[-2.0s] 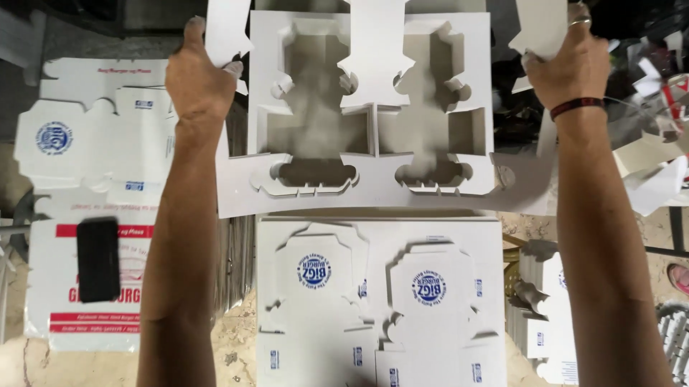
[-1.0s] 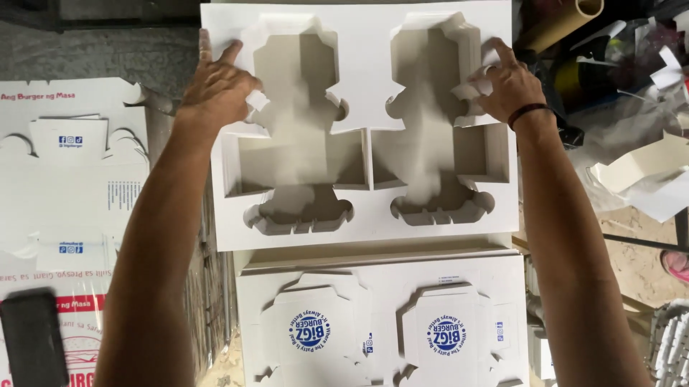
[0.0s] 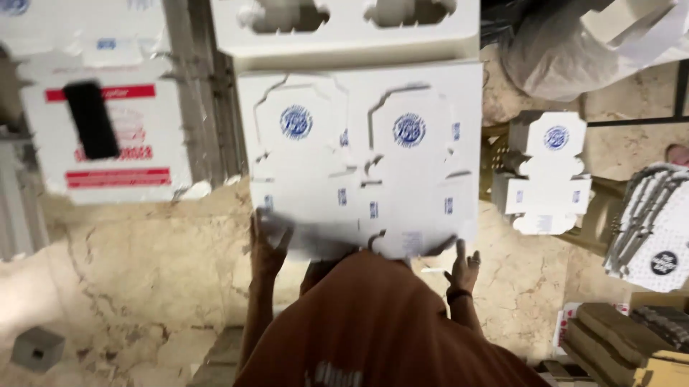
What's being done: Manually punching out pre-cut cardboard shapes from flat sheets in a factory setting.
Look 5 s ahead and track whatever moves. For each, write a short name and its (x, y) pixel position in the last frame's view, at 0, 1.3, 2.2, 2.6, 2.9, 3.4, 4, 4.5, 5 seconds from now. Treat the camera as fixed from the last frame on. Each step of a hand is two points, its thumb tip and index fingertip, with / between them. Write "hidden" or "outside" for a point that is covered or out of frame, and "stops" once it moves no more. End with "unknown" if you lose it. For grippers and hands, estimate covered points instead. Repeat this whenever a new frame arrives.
stack of white burger box blanks: (307, 172) (309, 185) (302, 193) (303, 195) (312, 188) (297, 202) (399, 179) (404, 193) (408, 224)
stack of white burger box blanks: (415, 174) (415, 174) (415, 174) (415, 174) (415, 174) (415, 174) (415, 174) (411, 192) (416, 220)
left hand: (292, 232)/(257, 210) (301, 126)/(302, 93) (291, 135)/(292, 108) (271, 134)/(290, 115) (308, 125)/(316, 93) (277, 142)/(279, 101) (381, 105)/(388, 81) (412, 135)/(418, 97) (387, 176)/(389, 165)
right hand: (459, 241)/(476, 248) (293, 257)/(287, 256) (323, 257)/(304, 260) (327, 254)/(302, 247) (313, 252)/(311, 246) (306, 266)/(318, 252) (417, 243)/(408, 267) (428, 255)/(427, 253) (456, 269)/(455, 268)

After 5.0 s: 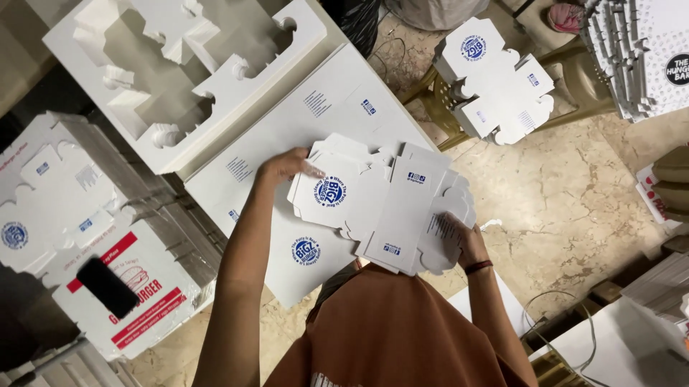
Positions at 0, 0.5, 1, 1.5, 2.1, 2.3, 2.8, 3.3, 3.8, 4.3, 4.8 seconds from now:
stack of white burger box blanks: (385, 204) (292, 213) (279, 234) (274, 230) (271, 227) (267, 231) (273, 233) (268, 231) (275, 231) (274, 222) (560, 117)
left hand: (325, 179)/(325, 169) (233, 267)/(213, 250) (230, 273)/(181, 262) (231, 273)/(196, 263) (228, 277)/(205, 269) (228, 271)/(184, 270) (237, 264)/(187, 269) (221, 273)/(192, 275) (227, 267)/(187, 268) (223, 258)/(205, 250) (336, 173)/(308, 146)
right hand: (442, 214)/(446, 214) (362, 201)/(356, 167) (339, 211)/(334, 163) (345, 193)/(332, 176) (327, 188)/(316, 179) (320, 223)/(309, 178) (323, 212)/(307, 185) (325, 206)/(308, 181) (332, 208)/(334, 165) (333, 226)/(335, 211) (626, 128)/(619, 120)

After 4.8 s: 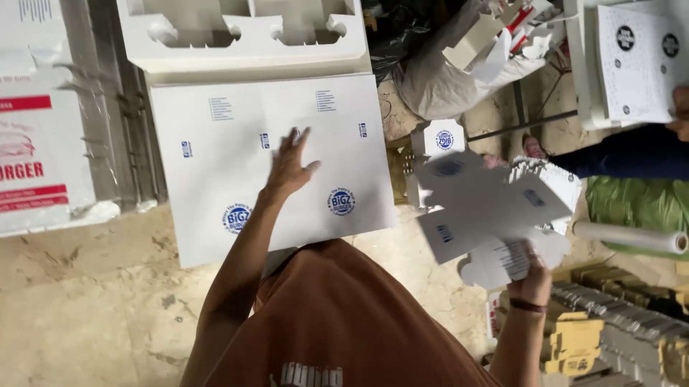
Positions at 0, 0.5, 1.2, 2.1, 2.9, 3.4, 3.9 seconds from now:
stack of white burger box blanks: (490, 213) (498, 159) (448, 177) (450, 170) stops
batch of printed pre-cut cardboard sheets: (274, 167) (274, 167) (274, 167) (280, 153) (273, 153) (282, 154) (289, 152)
left hand: (316, 164)/(305, 128) (217, 210)/(174, 199) (189, 278)/(146, 287) (202, 230)/(186, 218) (211, 230)/(199, 221) (216, 226)/(198, 221) (189, 228)/(169, 218)
right hand: (524, 239)/(522, 233) (524, 194)/(517, 187) (466, 205)/(461, 211) (388, 190)/(394, 191) (382, 180)/(398, 187) (380, 186)/(395, 188) (397, 185)/(399, 173)

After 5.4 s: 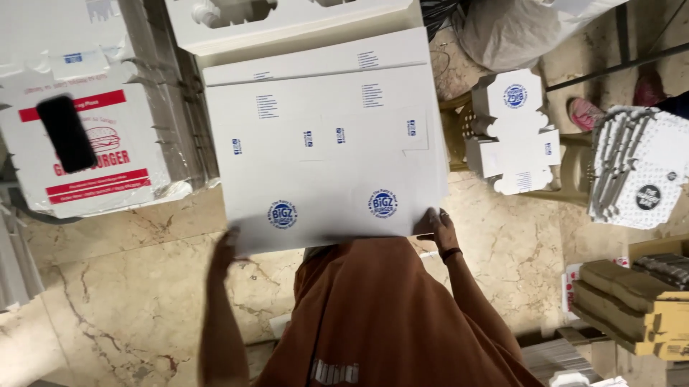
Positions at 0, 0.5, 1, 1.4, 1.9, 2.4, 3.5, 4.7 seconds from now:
batch of printed pre-cut cardboard sheets: (328, 159) (322, 170) (290, 93) (300, 102) (285, 102) (327, 143) (327, 146) (321, 148)
left hand: (235, 234)/(233, 225) (209, 241)/(200, 221) outside (4, 60)/(40, 60) outside/(6, 52) (222, 237)/(210, 212) (400, 213)/(397, 190) (405, 220)/(405, 183)
right hand: (436, 208)/(439, 207) (464, 194)/(459, 186) outside outside outside/(524, 8) (463, 191)/(475, 175) (480, 180)/(453, 182) (425, 184)/(438, 173)

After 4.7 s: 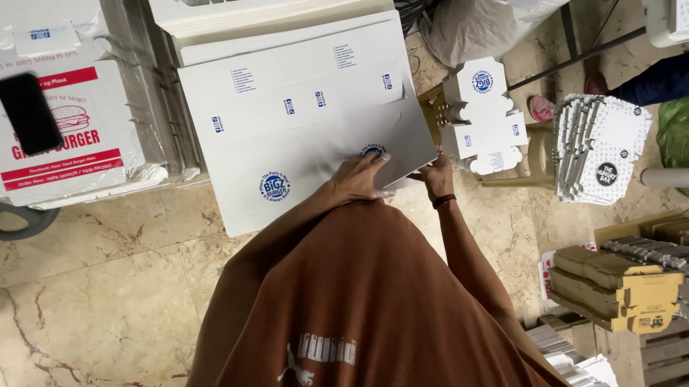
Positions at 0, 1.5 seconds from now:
left hand: (392, 191)/(390, 156) (358, 118)/(343, 130)
right hand: (409, 157)/(420, 147) (400, 162)/(401, 171)

